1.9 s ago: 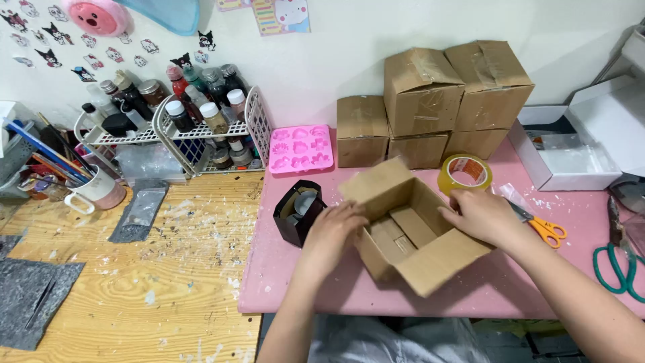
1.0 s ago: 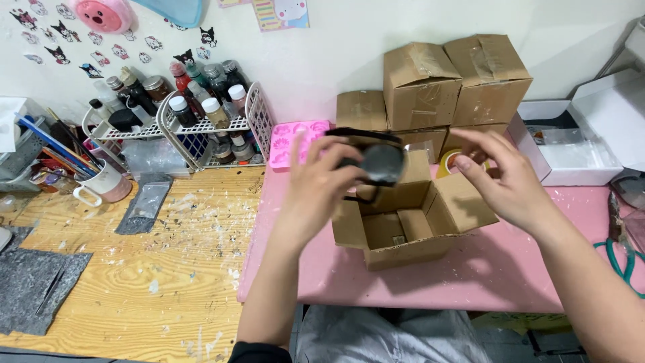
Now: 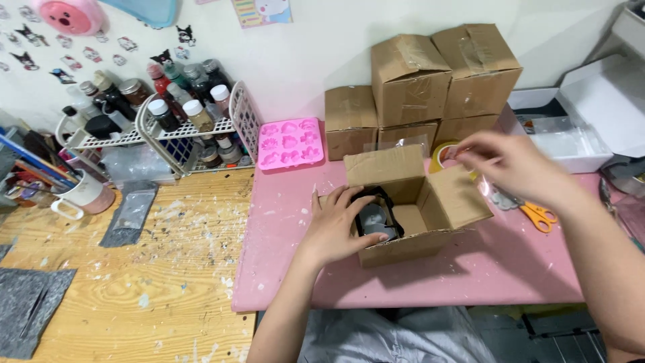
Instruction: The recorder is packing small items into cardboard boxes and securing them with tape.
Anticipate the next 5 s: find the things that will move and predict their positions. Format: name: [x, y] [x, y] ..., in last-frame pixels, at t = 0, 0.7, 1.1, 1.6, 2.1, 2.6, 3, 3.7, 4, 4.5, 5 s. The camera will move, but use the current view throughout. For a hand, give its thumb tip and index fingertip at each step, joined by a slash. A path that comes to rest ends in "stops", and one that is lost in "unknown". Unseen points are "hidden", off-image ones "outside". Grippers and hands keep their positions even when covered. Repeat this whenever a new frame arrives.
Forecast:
black hexagonal holder with gray contents: [376, 216] [389, 213] [390, 214] [387, 215] [387, 219] [397, 191] [397, 191] [397, 191] [397, 191] hidden hidden
small clear bag with gray item: [500, 197] [500, 197] [512, 191] [551, 148] [429, 218] [412, 218] [412, 218] hidden hidden hidden hidden
orange-handled scissors: [533, 212] [549, 203] [562, 194] stops
left hand: [384, 242]/[370, 196] [389, 241]/[374, 193] [388, 248]/[372, 196] [390, 252]/[376, 200] [386, 250]/[383, 201] [329, 204]/[315, 180] [379, 267]/[389, 220] [388, 223]/[369, 182] [386, 220]/[348, 178] [389, 218]/[362, 166] [388, 213]/[389, 192]
right hand: [462, 161]/[456, 152] [530, 210]/[537, 197] [513, 185]/[533, 179] [557, 165]/[567, 151] [434, 216]/[416, 205] [498, 176]/[501, 156] [478, 257]/[433, 213] [432, 226]/[456, 194] [444, 193]/[463, 157] [442, 184]/[436, 172] [452, 208]/[436, 198]

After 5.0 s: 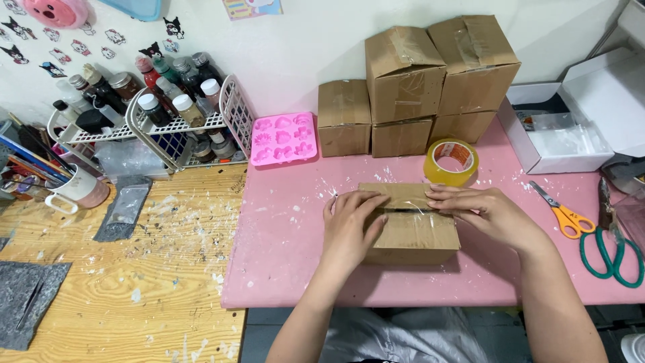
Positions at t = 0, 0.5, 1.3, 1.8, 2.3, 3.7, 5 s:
brown cardboard box: [408, 222] [410, 221] [402, 216] [405, 212] [397, 211] [387, 209] [364, 199]
yellowish packing tape roll: [450, 162] [450, 162] [450, 162] [450, 162] [450, 162] [450, 162] [551, 200]
left hand: [384, 220]/[386, 198] [412, 261]/[405, 201] [412, 251]/[409, 215] [415, 252]/[414, 217] [431, 256]/[418, 209] [421, 242]/[402, 214] [394, 223]/[378, 191]
right hand: [450, 214]/[434, 203] [449, 220]/[434, 207] [414, 250]/[426, 212] [431, 244]/[440, 217] [447, 218]/[459, 187] [421, 196]/[432, 212] [529, 220]/[538, 208]

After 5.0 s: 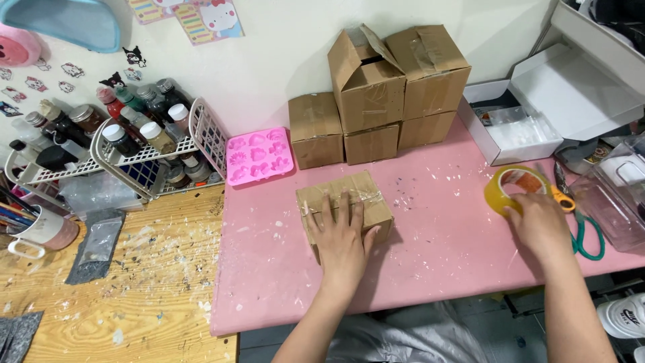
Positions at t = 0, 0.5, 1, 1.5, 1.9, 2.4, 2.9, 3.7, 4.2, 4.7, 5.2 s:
brown cardboard box: [344, 210] [341, 211] [342, 212] [348, 212] [324, 113] [315, 91] [300, 94] stops
brown cardboard box: [367, 86] [367, 86] [367, 86] [367, 86] [367, 86] [367, 86] [370, 87] [387, 218] [390, 241] [385, 239] [387, 235]
left hand: [376, 229]/[357, 199] [370, 239]/[357, 200] [367, 237]/[359, 214] [285, 186]/[308, 172] [275, 175]/[286, 167] [299, 181]/[312, 176] [307, 183]/[317, 180] [320, 181]/[325, 167] [349, 209]/[354, 197] [366, 245]/[355, 214] [365, 245]/[354, 212]
right hand: [501, 211]/[507, 199] [375, 196]/[387, 211] [376, 215]/[386, 182] [364, 259]/[372, 200] [310, 169]/[351, 116] [288, 127]/[299, 90] [397, 72]/[419, 55] [450, 185]/[444, 175] [380, 207]/[368, 189] [374, 235]/[371, 226] [401, 197]/[396, 197]

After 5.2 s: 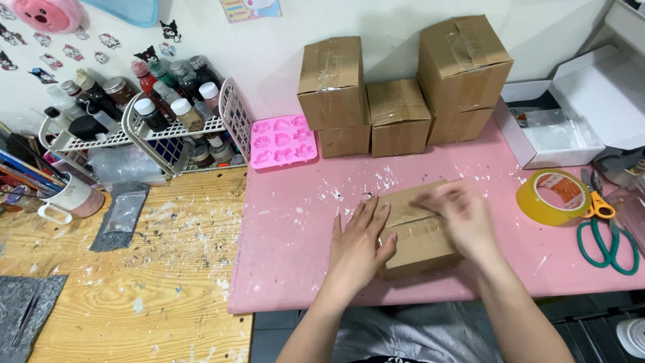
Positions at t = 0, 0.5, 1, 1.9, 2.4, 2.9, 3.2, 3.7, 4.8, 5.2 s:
brown cardboard box: [418, 230] [415, 216] [421, 192] [425, 206] [425, 206] [425, 206] [425, 206] [425, 206] [402, 195] [387, 182]
yellowish packing tape roll: [554, 197] [554, 197] [554, 197] [554, 197] [554, 197] [554, 197] [554, 197] [554, 197] [509, 260] [505, 256]
scrap of clear tape: hidden hidden [447, 230] [424, 281] [416, 270] [433, 263] [463, 255] hidden hidden hidden
left hand: [393, 238]/[384, 205] [387, 215]/[379, 182] [441, 236]/[441, 226] [409, 284]/[424, 272] [402, 279]/[408, 270] [433, 280]/[434, 267] [416, 280]/[419, 269] [403, 268]/[401, 252] [468, 252]/[449, 217] [470, 268]/[471, 237]
right hand: [434, 194]/[429, 193] [566, 192]/[570, 192] [472, 232]/[470, 226] [433, 280]/[428, 269] [420, 275]/[423, 267] [436, 275]/[431, 259] [472, 262]/[471, 251] [606, 200]/[615, 183] [560, 273]/[541, 251] [507, 251]/[482, 246]

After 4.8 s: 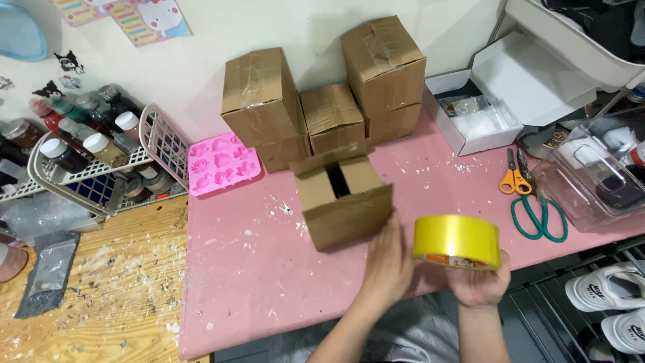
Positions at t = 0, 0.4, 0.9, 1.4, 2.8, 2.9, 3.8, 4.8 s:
brown cardboard box: [343, 200] [322, 192] stops
yellowish packing tape roll: [456, 243] [445, 243] [411, 216] [424, 220] [402, 246] [401, 244] [397, 247] [386, 255]
left hand: [414, 244]/[393, 213] [410, 263]/[408, 232] [379, 243]/[369, 215] [390, 248]/[388, 228] [397, 288]/[381, 238] [385, 284]/[377, 237] [358, 267]/[373, 262] [375, 265]/[375, 241]
right hand: [499, 247]/[480, 229] [448, 237]/[424, 237] [449, 234]/[423, 216] [429, 248]/[432, 216] [394, 262]/[395, 248] [401, 254]/[398, 246] [406, 251]/[419, 220] [392, 254]/[408, 238]

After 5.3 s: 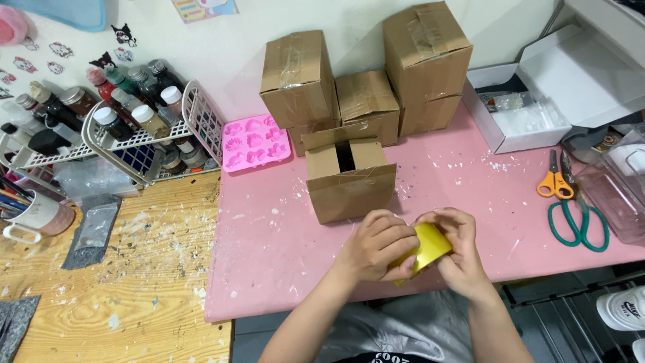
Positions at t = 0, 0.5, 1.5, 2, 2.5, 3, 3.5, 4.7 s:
left hand: [413, 257]/[416, 241] [432, 266]/[425, 259] [423, 241]/[430, 233] [432, 254]/[429, 247] [425, 259]/[428, 244] [431, 245]/[435, 234] [424, 243]/[431, 231] [420, 229]/[410, 220]
right hand: [440, 253]/[443, 211] [436, 252]/[440, 221] stops

